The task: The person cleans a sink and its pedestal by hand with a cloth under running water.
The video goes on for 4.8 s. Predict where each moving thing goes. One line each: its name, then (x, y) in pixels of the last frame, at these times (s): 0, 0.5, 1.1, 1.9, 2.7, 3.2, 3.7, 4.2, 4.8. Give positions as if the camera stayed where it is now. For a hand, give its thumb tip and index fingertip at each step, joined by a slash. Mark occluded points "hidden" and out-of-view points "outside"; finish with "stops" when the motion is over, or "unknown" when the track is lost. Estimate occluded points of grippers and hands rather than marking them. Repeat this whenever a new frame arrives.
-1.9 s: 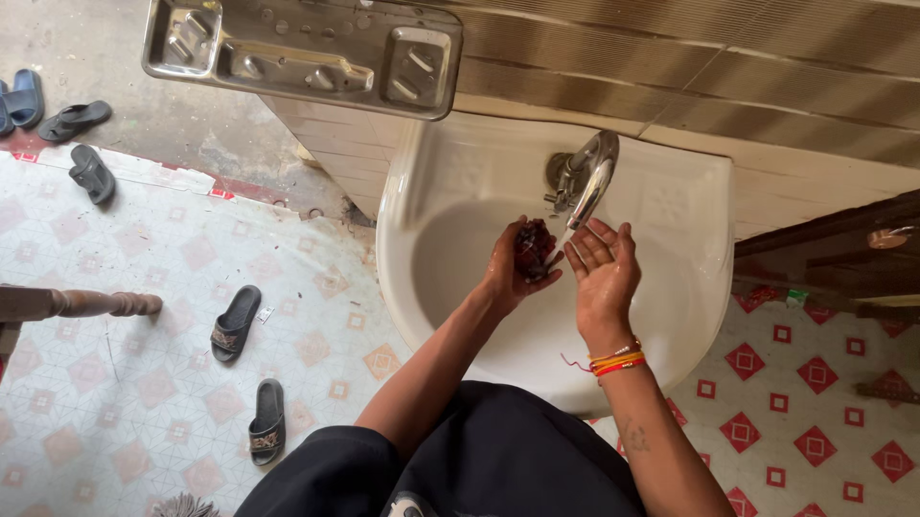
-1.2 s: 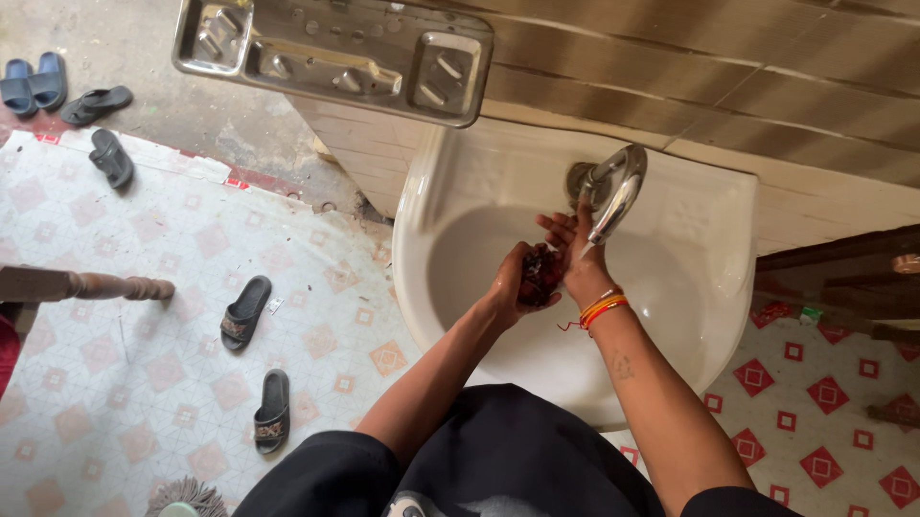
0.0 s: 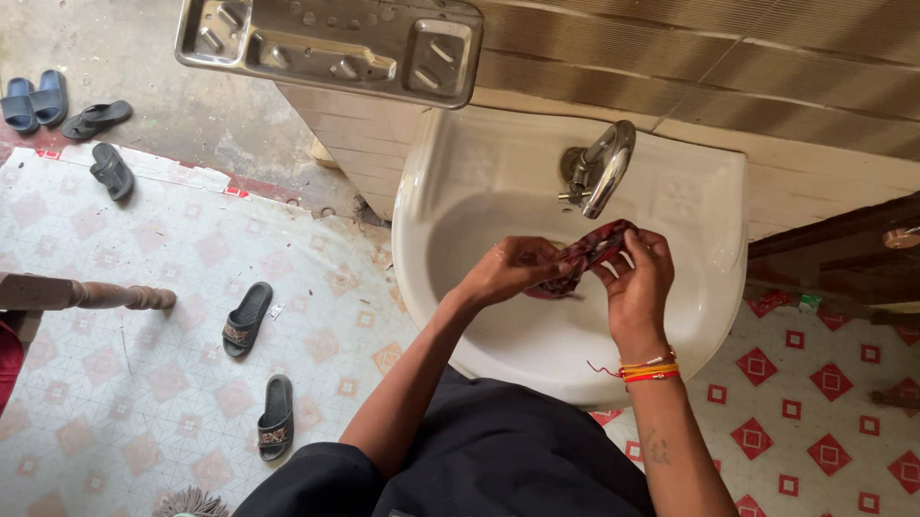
dark red patterned cloth: (581, 258) (561, 257) (552, 277) (539, 283) (562, 279) (574, 273) hidden hidden (617, 329)
left hand: (565, 268)/(560, 267) (551, 245)/(550, 250) (567, 262)/(557, 260) (551, 226)/(552, 229) (531, 245)/(575, 253) (577, 253)/(597, 257) (577, 227)/(582, 270) (657, 349)/(645, 285) (503, 268)/(495, 264)
right hand: (631, 234)/(632, 234) (594, 259)/(591, 252) (586, 260)/(593, 251) (612, 252)/(602, 249) (593, 244)/(584, 255) (588, 248)/(633, 230) (639, 273)/(590, 275) (586, 305)/(598, 283) (650, 289)/(634, 315)

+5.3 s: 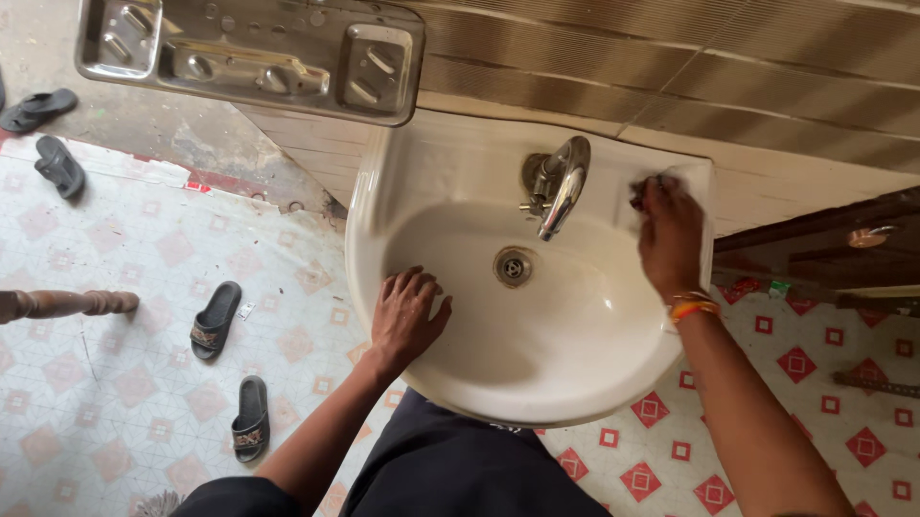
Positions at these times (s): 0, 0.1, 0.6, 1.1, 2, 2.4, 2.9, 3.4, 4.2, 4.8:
dark red patterned cloth: (650, 191) (647, 180) (620, 209) (579, 221) (455, 154) (388, 162) (446, 159) (362, 268) (347, 155) (371, 356)
left hand: (448, 299)/(437, 291) (448, 296)/(437, 291) (441, 299)/(434, 300) (428, 298)/(421, 304) (393, 281)/(370, 246) (391, 289)/(375, 256) (418, 298)/(419, 284) (360, 292)/(361, 277) (319, 335)/(332, 326) (338, 303)/(335, 290)
right hand: (652, 212)/(652, 189) (647, 202)/(646, 174) (616, 217)/(615, 207) (571, 220)/(580, 210) (460, 182)/(461, 149) (404, 172)/(401, 153) (445, 168)/(453, 157) (366, 284)/(366, 255) (360, 171)/(346, 154) (376, 375)/(361, 363)

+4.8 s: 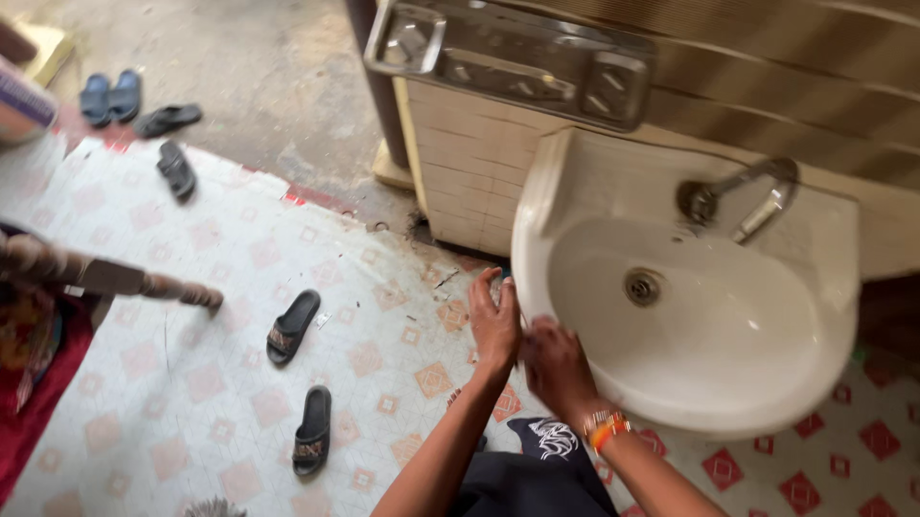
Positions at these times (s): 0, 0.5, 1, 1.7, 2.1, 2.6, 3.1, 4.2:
dark red patterned cloth: (529, 337) (727, 374) (839, 302) (800, 200) (810, 265) (787, 216) (857, 206) (749, 211)
left hand: (505, 283)/(493, 274) (665, 399)/(639, 385) (790, 409)/(772, 357) (822, 380)/(788, 318) (819, 375)/(787, 315) (819, 383)/(788, 321) (816, 378)/(787, 319) (818, 372)/(785, 312)
right hand: (533, 356)/(519, 343) (743, 399)/(739, 362) (849, 323)/(864, 287) (821, 210)/(813, 188) (823, 263)/(819, 253) (816, 235)/(812, 218) (847, 239)/(870, 193) (759, 217)/(754, 195)

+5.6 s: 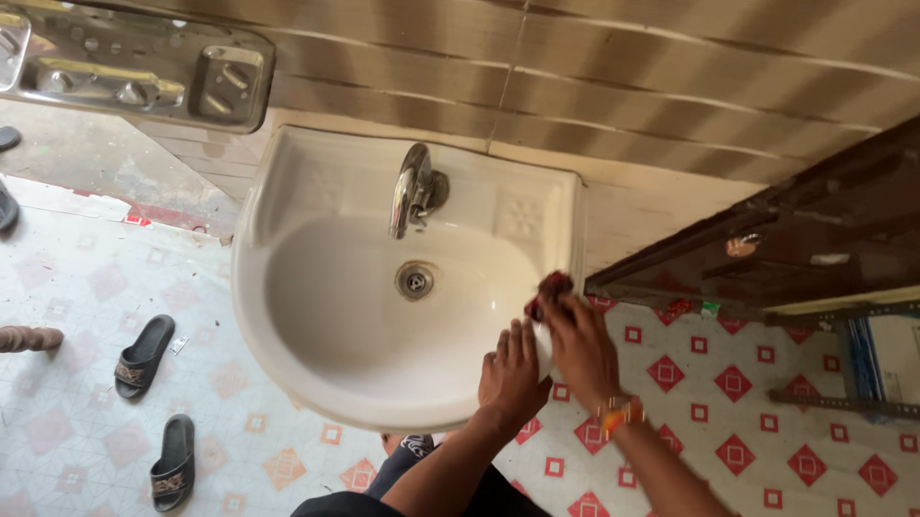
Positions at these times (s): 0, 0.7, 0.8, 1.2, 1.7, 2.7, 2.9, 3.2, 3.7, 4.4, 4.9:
dark red patterned cloth: (549, 294) (395, 406) (412, 399) (461, 341) (329, 283) (456, 313) (404, 346) (354, 333) (395, 310) (394, 282) (411, 269)
left hand: (546, 381)/(521, 323) (329, 429)/(327, 377) (314, 398)/(309, 360) (280, 289)/(229, 289) (268, 290)/(221, 290) (262, 295)/(217, 294) (270, 297)/(227, 294) (305, 304)/(271, 271) (384, 280)/(395, 279) (393, 261)/(402, 262) (404, 260)/(416, 257)
right hand: (552, 330)/(541, 297) (399, 424)/(411, 393) (414, 416)/(424, 389) (463, 353)/(472, 344) (339, 297)/(319, 288) (460, 325)/(459, 318) (410, 359)/(410, 346) (359, 329)/(354, 318) (434, 242)/(425, 246) (381, 254)/(374, 252) (435, 257)/(424, 253)

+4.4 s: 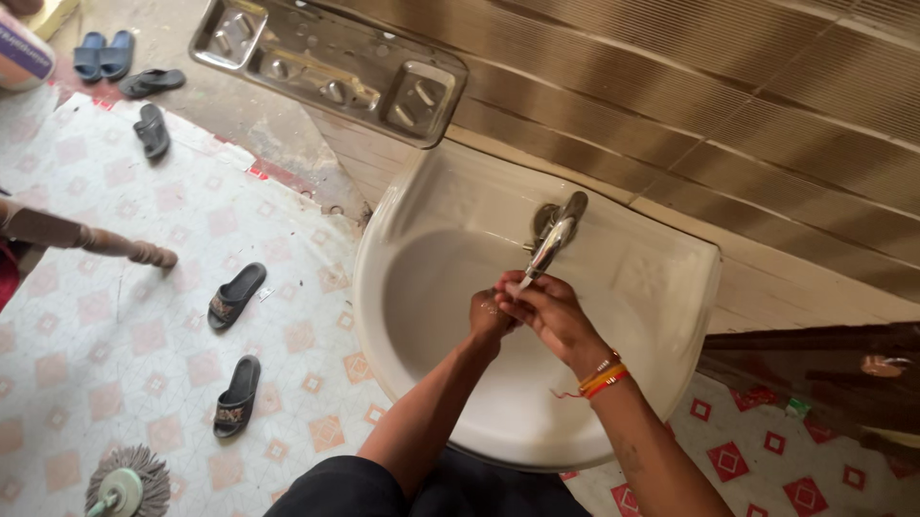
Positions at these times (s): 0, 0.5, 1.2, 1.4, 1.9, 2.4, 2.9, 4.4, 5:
dark red patterned cloth: (509, 309) (530, 301) (564, 318) (544, 301) (524, 295) (537, 297) (561, 301) (615, 360) (639, 373)
left hand: (513, 288)/(521, 291) (525, 291)/(537, 290) (540, 285)/(543, 303) (497, 274)/(511, 287) (515, 264)/(537, 273) (536, 250)/(543, 274) (540, 261)/(551, 285) (544, 282)/(540, 294) (585, 321)/(596, 327)
right hand: (517, 286)/(508, 282) (570, 302)/(557, 294) (579, 292)/(564, 297) (566, 280)/(547, 285) (543, 274)/(530, 281) (565, 301)/(575, 297) (582, 275)/(547, 276) (639, 336)/(622, 347) (665, 350)/(648, 358)

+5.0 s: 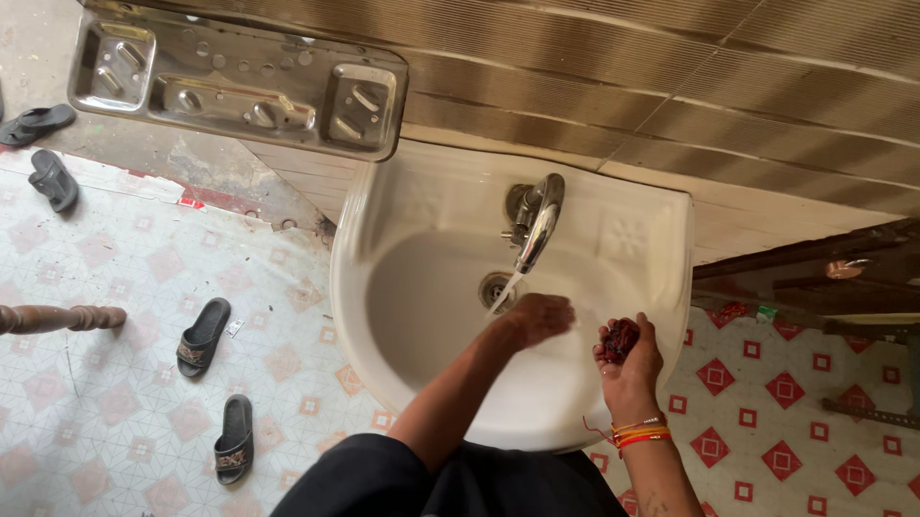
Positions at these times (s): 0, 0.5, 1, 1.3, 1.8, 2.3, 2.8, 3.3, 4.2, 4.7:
dark red patterned cloth: (620, 340) (590, 340) (510, 303) (498, 294) (480, 295) (435, 304) (561, 336) (539, 349) (572, 327) (618, 332)
left hand: (556, 293)/(568, 297) (496, 275)/(501, 282) (491, 276)/(504, 276) (440, 307)/(459, 300) (426, 316)/(444, 309) (427, 310)/(444, 310) (493, 283)/(501, 285) (420, 275)/(425, 273) (444, 318)/(432, 277) (517, 357)/(526, 315)
right hand: (640, 313)/(625, 324) (606, 313)/(594, 322) (515, 273)/(504, 284) (493, 263)/(498, 277) (476, 263)/(481, 280) (438, 283)/(433, 288) (567, 318)/(562, 321) (548, 327)/(541, 331) (576, 326)/(575, 313) (601, 341)/(611, 314)

